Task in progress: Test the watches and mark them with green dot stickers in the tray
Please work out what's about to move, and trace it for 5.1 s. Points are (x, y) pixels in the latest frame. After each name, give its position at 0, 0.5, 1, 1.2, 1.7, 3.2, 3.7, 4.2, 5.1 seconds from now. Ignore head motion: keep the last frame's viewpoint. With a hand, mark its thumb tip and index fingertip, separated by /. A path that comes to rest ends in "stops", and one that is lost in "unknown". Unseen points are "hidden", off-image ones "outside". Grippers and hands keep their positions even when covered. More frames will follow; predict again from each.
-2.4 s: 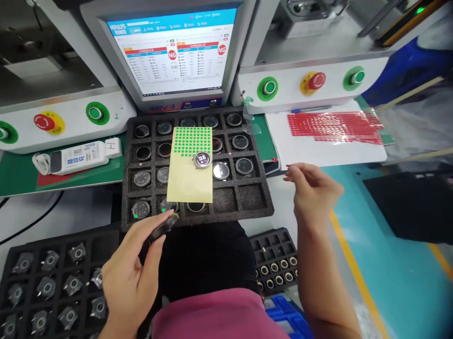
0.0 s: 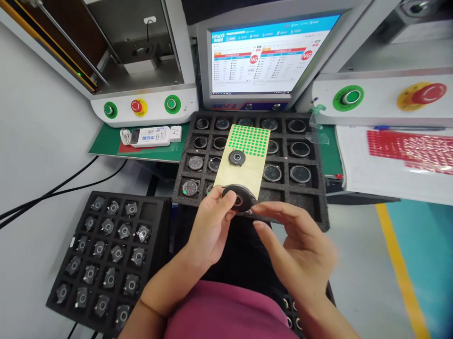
silver smartwatch with black back: (239, 199) (253, 219) (259, 237) (258, 237) (258, 228) (224, 184) (219, 173) (223, 175) (231, 130)
clear sheet of red stickers: (414, 151) (414, 151) (414, 151) (414, 151) (414, 151) (435, 140) outside outside outside
left hand: (243, 188)/(240, 193) (257, 222)/(250, 206) (265, 247)/(262, 232) (265, 247)/(263, 231) (269, 235)/(262, 223) (240, 181)/(226, 179) (235, 167)/(222, 169) (239, 170)/(226, 169) (247, 128)/(237, 133)
right hand: (252, 220)/(259, 208) (263, 237)/(271, 221) (268, 250)/(279, 249) (268, 240)/(282, 253) (268, 240)/(272, 243) outside unknown

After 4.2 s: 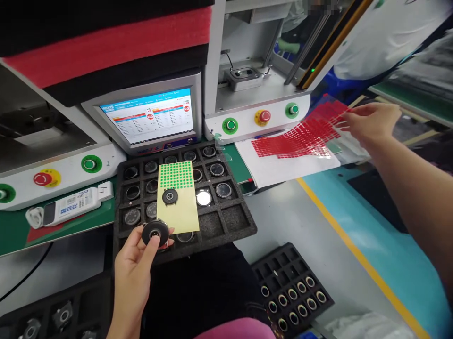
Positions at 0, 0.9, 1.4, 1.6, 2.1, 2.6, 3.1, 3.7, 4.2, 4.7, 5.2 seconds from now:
silver smartwatch with black back: (156, 234) (154, 185) (160, 171) stops
clear sheet of red stickers: (304, 135) (293, 146) (289, 148) stops
small red sticker: hidden hidden hidden hidden hidden hidden hidden hidden hidden (253, 146) (277, 152)
left hand: (159, 231)/(157, 227) (161, 184)/(158, 187) (164, 171)/(159, 169) (162, 164)/(159, 162) (230, 160)/(235, 163) (254, 151)/(255, 144) (253, 150)/(253, 149) (253, 152)/(254, 149) (253, 152)/(253, 148) (252, 152)/(253, 149) (254, 162)/(259, 159)
right hand: (338, 112)/(341, 114) (253, 164)/(258, 149) (266, 157)/(268, 153) (263, 157)/(263, 155) (258, 149)/(250, 147) (259, 145)/(253, 145) (260, 140)/(258, 141) (255, 146)/(253, 147) (255, 147)/(255, 149) (254, 147)/(256, 148) (281, 158)/(277, 156)

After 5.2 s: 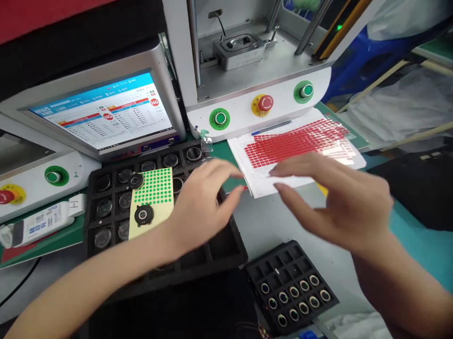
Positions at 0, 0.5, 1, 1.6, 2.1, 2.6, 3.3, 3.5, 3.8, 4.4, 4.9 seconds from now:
black smartwatch: (144, 215) (144, 215) (144, 215) (144, 215) (144, 215) (144, 224) (152, 310) (145, 323) (139, 332) (140, 331) (140, 337)
small red sticker: (270, 174) outside outside outside (191, 312) (198, 295) outside outside outside outside outside
left hand: (238, 184)/(245, 180) outside outside outside (118, 238)/(123, 236) (150, 226)/(146, 226) (143, 337)/(166, 281) outside/(153, 286) outside/(144, 292) outside/(146, 294) outside/(152, 302)
right hand: (276, 182)/(269, 183) (173, 337)/outside unknown

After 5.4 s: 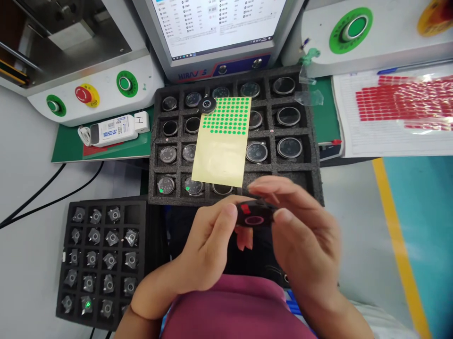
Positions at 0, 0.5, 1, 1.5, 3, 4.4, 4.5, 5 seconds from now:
black smartwatch: (254, 214) (269, 226) (273, 225) (265, 225) (272, 210) (215, 129) stops
small red sticker: (245, 209) (268, 227) hidden hidden hidden hidden hidden hidden
left hand: (239, 207)/(275, 214) (272, 240)/(276, 240) (272, 236)/(280, 228) (260, 229)/(262, 216) (265, 211)/(272, 201) (207, 140)/(226, 112) stops
right hand: (276, 209)/(267, 195) (272, 228)/(256, 221) (265, 223)/(259, 223) (265, 224)/(263, 223) (283, 210)/(275, 210) (369, 83)/(367, 84) stops

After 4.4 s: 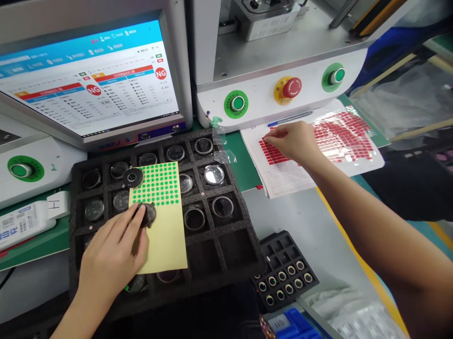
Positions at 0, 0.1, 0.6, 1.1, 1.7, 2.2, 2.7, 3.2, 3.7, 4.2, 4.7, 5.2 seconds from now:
black smartwatch: (147, 214) (147, 214) (147, 212) (145, 215) (144, 226) stops
silver smartwatch with black back: (132, 177) (132, 177) (132, 177) (132, 177) (132, 177) (132, 177) (132, 177) (132, 177) (126, 177) (127, 274) outside outside
small red sticker: hidden hidden hidden (266, 137) outside hidden hidden outside outside outside outside outside
left hand: (142, 227)/(150, 204) (142, 227)/(150, 205) (142, 226)/(149, 204) (142, 236)/(142, 213) outside unknown

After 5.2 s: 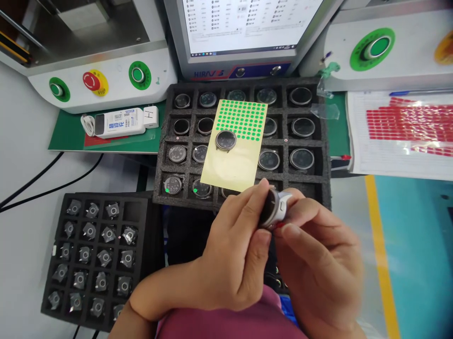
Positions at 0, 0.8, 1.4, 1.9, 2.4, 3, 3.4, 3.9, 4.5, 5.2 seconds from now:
silver smartwatch with black back: (274, 208) (284, 207) (282, 205) (271, 201) (272, 212) (270, 225) (284, 233) (259, 215) (239, 245) (274, 274)
small red sticker: (280, 224) (286, 226) (281, 223) (273, 216) (265, 209) (268, 226) (265, 220) (261, 214) (224, 240) hidden
left hand: (273, 242)/(280, 182) (282, 242)/(295, 181) (276, 238)/(295, 179) (266, 231)/(284, 179) (283, 231)/(283, 224) (267, 238)/(270, 230) (272, 234)/(278, 220) (248, 220)/(254, 216) (245, 255)/(249, 233) (254, 264)/(263, 250)
right hand: (282, 224)/(290, 238) (287, 223)/(296, 238) (279, 218)/(291, 235) (271, 215)/(289, 213) (272, 213)/(253, 197) (262, 225)/(252, 220) (270, 230)/(279, 239) (256, 219)/(245, 210) (223, 249)/(212, 239) (267, 270)/(261, 283)

